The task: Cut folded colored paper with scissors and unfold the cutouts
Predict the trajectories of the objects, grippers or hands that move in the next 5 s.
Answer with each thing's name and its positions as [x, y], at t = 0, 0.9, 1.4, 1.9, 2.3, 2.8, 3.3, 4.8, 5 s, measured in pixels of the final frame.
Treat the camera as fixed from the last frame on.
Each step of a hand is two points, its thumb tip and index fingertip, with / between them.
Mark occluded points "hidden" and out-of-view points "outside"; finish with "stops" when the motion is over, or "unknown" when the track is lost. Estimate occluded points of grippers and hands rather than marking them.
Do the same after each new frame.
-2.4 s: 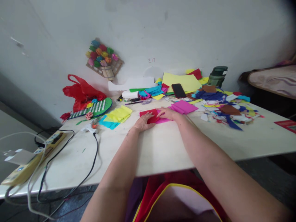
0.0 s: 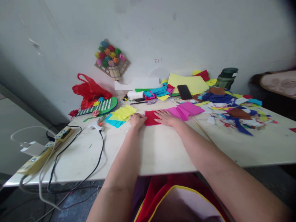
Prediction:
left hand: [146, 117]/[144, 119] [145, 118]/[144, 119] [149, 117]/[147, 112] [155, 119]/[151, 114] [154, 118]/[151, 114] [147, 116]/[146, 114] [143, 117]/[143, 116] [143, 115]/[143, 116] [145, 115]/[144, 116]
right hand: [155, 120]/[154, 113] [155, 120]/[154, 113] [155, 120]/[153, 113] [158, 117]/[157, 112] [165, 112]/[164, 108] [155, 118]/[156, 112] unknown

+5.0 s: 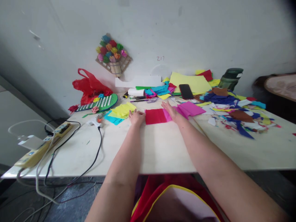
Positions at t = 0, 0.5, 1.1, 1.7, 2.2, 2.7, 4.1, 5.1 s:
left hand: [145, 114]/[144, 115] [145, 116]/[144, 116] [145, 116]/[144, 117] [145, 116]/[144, 117] [145, 117]/[145, 117] [146, 117]/[148, 114] [159, 115]/[154, 111] unknown
right hand: [168, 102]/[162, 102] [165, 103]/[161, 103] [157, 115]/[158, 106] [156, 116]/[157, 109] [156, 116]/[156, 110] [156, 116]/[155, 111] [152, 119]/[150, 113] [162, 110]/[163, 105]

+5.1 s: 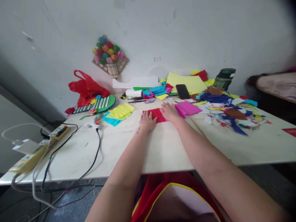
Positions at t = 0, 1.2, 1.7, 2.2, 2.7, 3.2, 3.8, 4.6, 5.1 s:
red paper sheet: [156, 115] [151, 117] [152, 115] [151, 115] [148, 116] [151, 117] [154, 119] [155, 117] [156, 117]

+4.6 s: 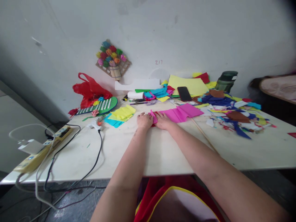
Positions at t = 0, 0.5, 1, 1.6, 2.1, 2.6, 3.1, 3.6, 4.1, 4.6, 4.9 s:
long pink paper strip: [178, 114] [178, 114] [179, 113] [178, 113] [178, 114] [178, 114] [178, 113] [179, 113] [178, 114] [177, 113] [171, 118]
left hand: [153, 117]/[152, 117] [155, 118]/[153, 118] [154, 119]/[152, 119] [151, 117]/[146, 118] [150, 119]/[150, 119] [154, 118]/[153, 119] stops
right hand: [152, 122]/[152, 114] [153, 124]/[155, 112] [157, 119]/[152, 112] [156, 122]/[152, 115] [153, 122]/[151, 114] [154, 122]/[151, 116] [154, 122]/[151, 114] [156, 119]/[150, 115] [156, 119]/[151, 113] [159, 110]/[158, 100] [159, 111]/[156, 105]

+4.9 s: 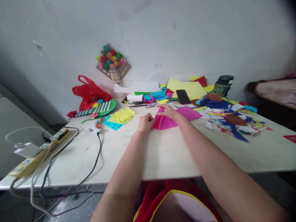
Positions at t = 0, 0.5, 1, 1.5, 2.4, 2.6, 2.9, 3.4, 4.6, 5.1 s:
red paper sheet: [157, 123] [157, 122] [153, 123] [149, 121] [148, 120] [146, 119] [146, 120] [146, 120] [145, 120] [144, 121]
long pink paper strip: [170, 120] [170, 120] [166, 121] [167, 117] [166, 113] [162, 111] [160, 114] [160, 114] [157, 114] [156, 114]
black-handled scissors: hidden hidden hidden hidden hidden hidden hidden [183, 109] [162, 115] [158, 119]
left hand: [154, 120]/[152, 121] [155, 120]/[154, 116] [155, 117]/[152, 122] [150, 116]/[150, 119] [147, 115]/[147, 118] [144, 114]/[144, 117] stops
right hand: [158, 114]/[156, 107] [155, 112]/[158, 111] [149, 113]/[152, 112] [155, 107]/[155, 106] [186, 106]/[186, 105] [176, 100]/[178, 101] [180, 105]/[181, 105] [186, 112]/[187, 110] [159, 112]/[158, 112] [152, 116]/[155, 116]

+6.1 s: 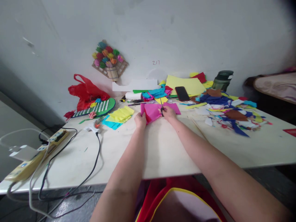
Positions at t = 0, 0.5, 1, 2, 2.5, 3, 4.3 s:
black-handled scissors: [162, 109] [157, 106] [152, 112] [152, 112] [153, 112] [157, 115] [162, 117]
right hand: [161, 110]/[161, 108] [155, 112]/[157, 107] [152, 117]/[153, 112] [153, 117]/[153, 113] [152, 118]/[153, 113] [152, 117]/[155, 116] [155, 115]/[159, 119]

